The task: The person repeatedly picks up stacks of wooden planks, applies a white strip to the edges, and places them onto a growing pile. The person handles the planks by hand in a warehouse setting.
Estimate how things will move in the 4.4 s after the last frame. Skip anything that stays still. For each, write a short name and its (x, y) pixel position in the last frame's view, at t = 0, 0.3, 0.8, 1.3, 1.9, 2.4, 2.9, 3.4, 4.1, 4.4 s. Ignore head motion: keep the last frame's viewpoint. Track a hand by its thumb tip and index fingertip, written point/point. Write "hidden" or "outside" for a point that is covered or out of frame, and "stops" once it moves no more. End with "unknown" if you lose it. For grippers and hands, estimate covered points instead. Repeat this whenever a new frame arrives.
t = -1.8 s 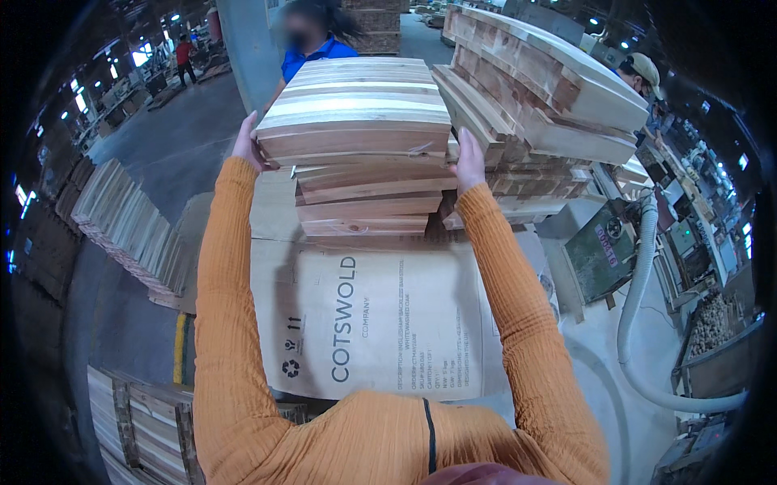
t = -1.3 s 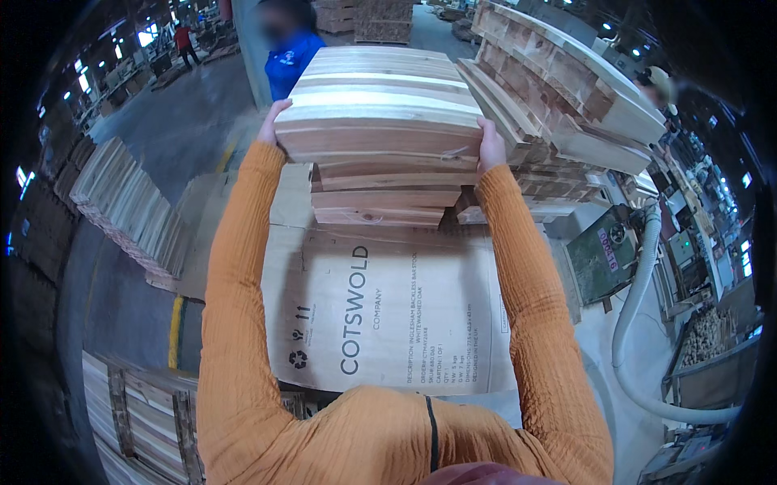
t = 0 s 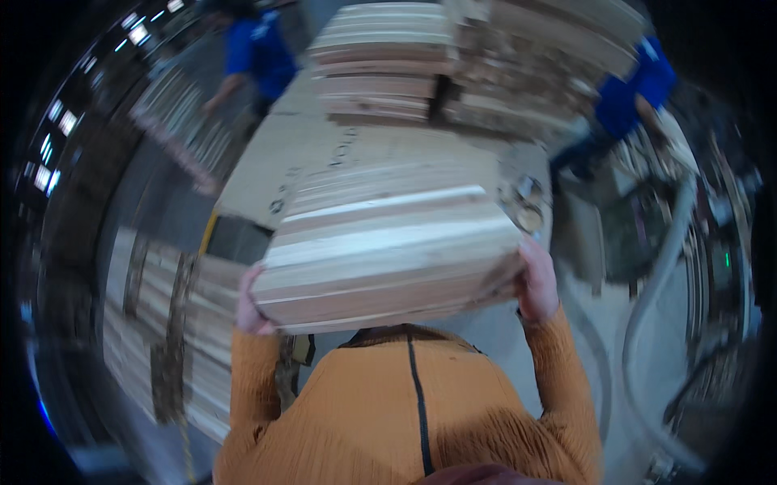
stack of wooden panels with a knot on the edge: (386, 252) (389, 182) (408, 172) (389, 149) (393, 150) (379, 135) (370, 138) stops
left hand: (250, 263)/(279, 252) (233, 226)/(230, 194) (258, 217)/(247, 163) (262, 196)/(252, 146) (268, 209)/(271, 166) (259, 169)/(263, 136) (256, 163)/(260, 133) stops
right hand: (524, 241)/(508, 221) (525, 165)/(506, 142) (531, 209)/(531, 206) (522, 217)/(525, 210) (535, 172)/(536, 174) (505, 86)/(506, 82) (520, 104)/(497, 84) (522, 107)/(495, 79) (523, 117)/(499, 80) (522, 116)/(493, 77)

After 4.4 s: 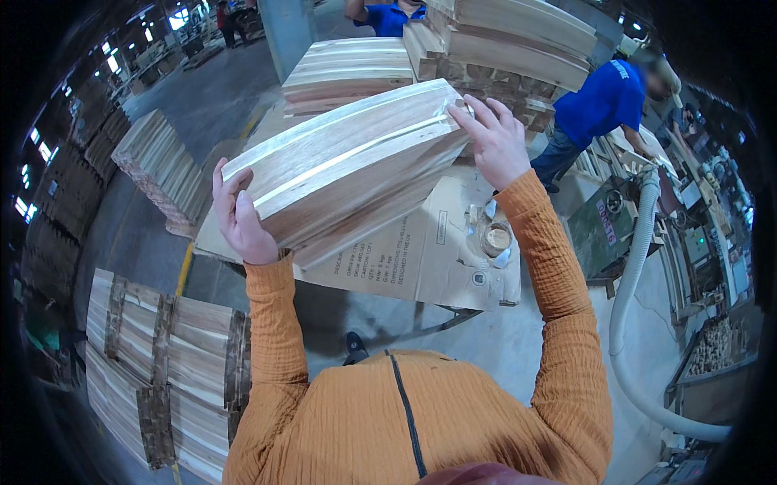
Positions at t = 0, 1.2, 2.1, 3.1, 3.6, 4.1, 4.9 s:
small white glue bottle: (501, 258) (501, 258) (501, 258) (503, 262) (535, 133) (506, 95) (498, 90)
left hand: (242, 197)/(246, 168) (241, 195)/(247, 169) (239, 192)/(244, 166) (229, 184)/(240, 159) (235, 191)/(242, 164) (239, 191)/(245, 166) (240, 196)/(245, 168)
right hand: (483, 140)/(454, 107) (478, 138)/(452, 104) (500, 138)/(488, 106) (497, 262)/(504, 260) (536, 138)/(531, 133) (506, 89)/(505, 90) (495, 85)/(498, 90)

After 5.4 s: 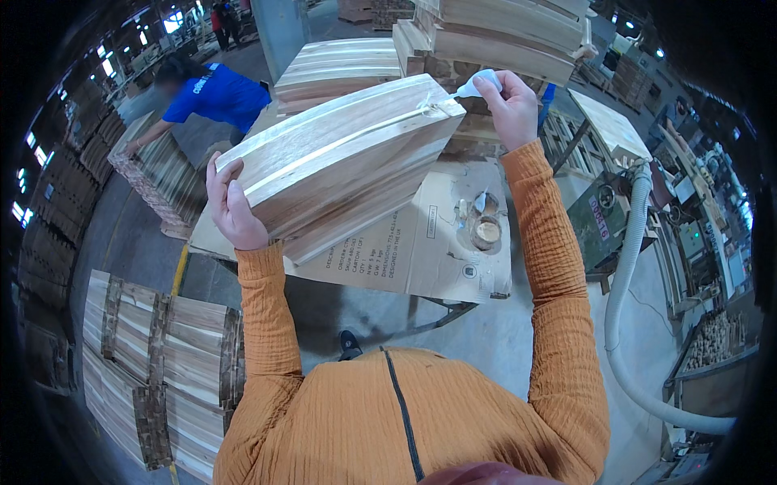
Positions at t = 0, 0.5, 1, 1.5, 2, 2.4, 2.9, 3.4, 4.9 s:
stack of wooden panels with a knot on the edge: (341, 165) (342, 165) (342, 166) (341, 166) (342, 166) (342, 166) (343, 167) (341, 162) (361, 183)
small white glue bottle: (480, 84) (480, 84) (477, 84) (477, 84) (479, 84) (479, 84) (481, 86) (520, 129) (504, 268)
left hand: (233, 187)/(239, 160) (232, 187)/(240, 161) (233, 187)/(239, 162) (233, 188)/(238, 162) (235, 188)/(240, 164) (235, 189)/(242, 164) (235, 189)/(240, 164) (231, 179)/(238, 156) (256, 238)/(232, 194)
right hand: (478, 79)/(482, 85) (479, 80)/(482, 83) (476, 79)/(481, 83) (475, 78)/(479, 82) (477, 79)/(482, 83) (477, 78)/(481, 83) (478, 80)/(482, 85) (523, 133)/(519, 127) (522, 263)/(516, 261)

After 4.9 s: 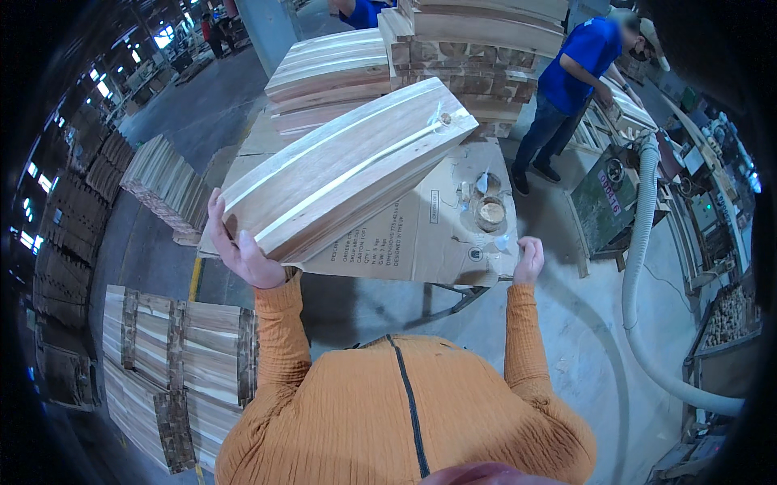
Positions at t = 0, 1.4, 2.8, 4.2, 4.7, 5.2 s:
stack of wooden panels with a knot on the edge: (346, 172) (310, 288) (282, 274) (127, 349) (132, 333) (127, 326)
left hand: (247, 236)/(221, 196) (284, 310)/(299, 295) (271, 272)/(282, 271) (164, 344)/(173, 339) (158, 342)/(173, 337) (153, 334)/(165, 333)
right hand: (528, 242)/(522, 240) (474, 290)/(466, 279) (399, 236)/(401, 239) (165, 308)/(170, 306) (219, 321)/(229, 317) (239, 302)/(250, 301)

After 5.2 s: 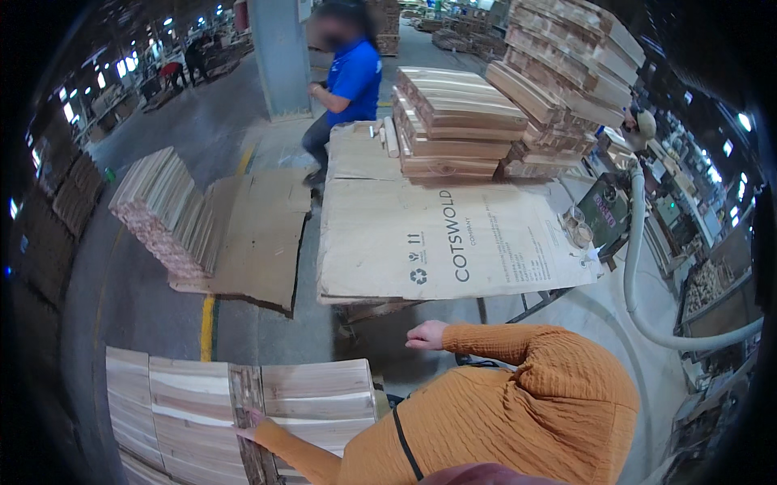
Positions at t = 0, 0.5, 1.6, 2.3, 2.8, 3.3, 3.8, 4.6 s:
stack of wooden panels with a knot on the edge: (194, 418) (210, 426) stops
stack of striped wooden panels: (459, 101) (459, 101) (453, 123) (457, 190) (517, 280) (547, 257) (548, 208) (544, 200)
left hand: (227, 418)/(238, 411) (382, 224)/(379, 230) (434, 135)/(425, 147) (433, 279)/(412, 271) (477, 360)/(456, 354) (547, 316)/(498, 288) (585, 256)/(545, 212) (575, 244)/(545, 203)
right hand: (407, 346)/(415, 343) (452, 299)/(444, 300) (514, 166)/(503, 167) (514, 180)/(496, 182) (565, 278)/(550, 277) (601, 229)/(586, 221) (589, 230)/(587, 230) (572, 235)/(570, 228)

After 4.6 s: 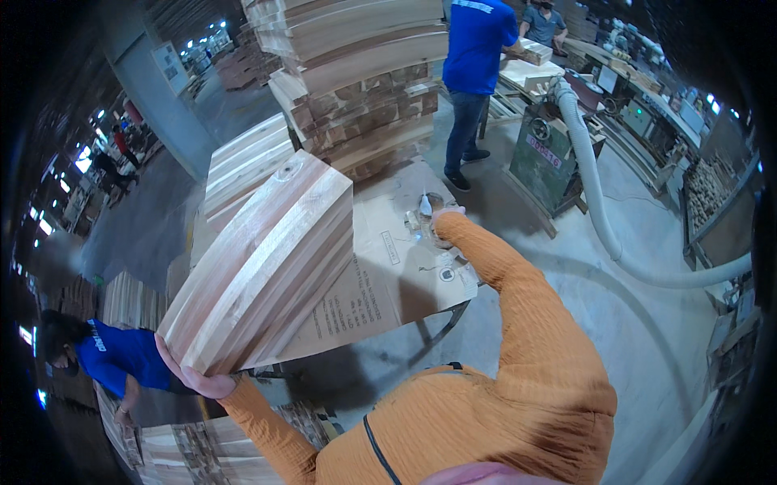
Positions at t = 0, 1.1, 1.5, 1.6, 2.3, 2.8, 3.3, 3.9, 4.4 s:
stack of striped wooden panels: (265, 264) (245, 272) (243, 274) (243, 275) (244, 283) (245, 283) (246, 281) (251, 275) (254, 272)
left hand: (183, 369)/(158, 333) (171, 348)/(152, 318) (172, 348)/(152, 318) (172, 349)/(152, 319) (180, 354)/(158, 324) (182, 360)/(158, 327) (182, 359)/(156, 327) (178, 357)/(156, 326) (163, 346)/(145, 316)
right hand: (438, 232)/(440, 221) (295, 150)/(280, 150) (307, 155)/(283, 152) (309, 155)/(284, 152) (299, 190)/(286, 154) (304, 189)/(288, 154) (305, 192)/(292, 156) (423, 154)/(408, 146) (473, 255)/(481, 247)

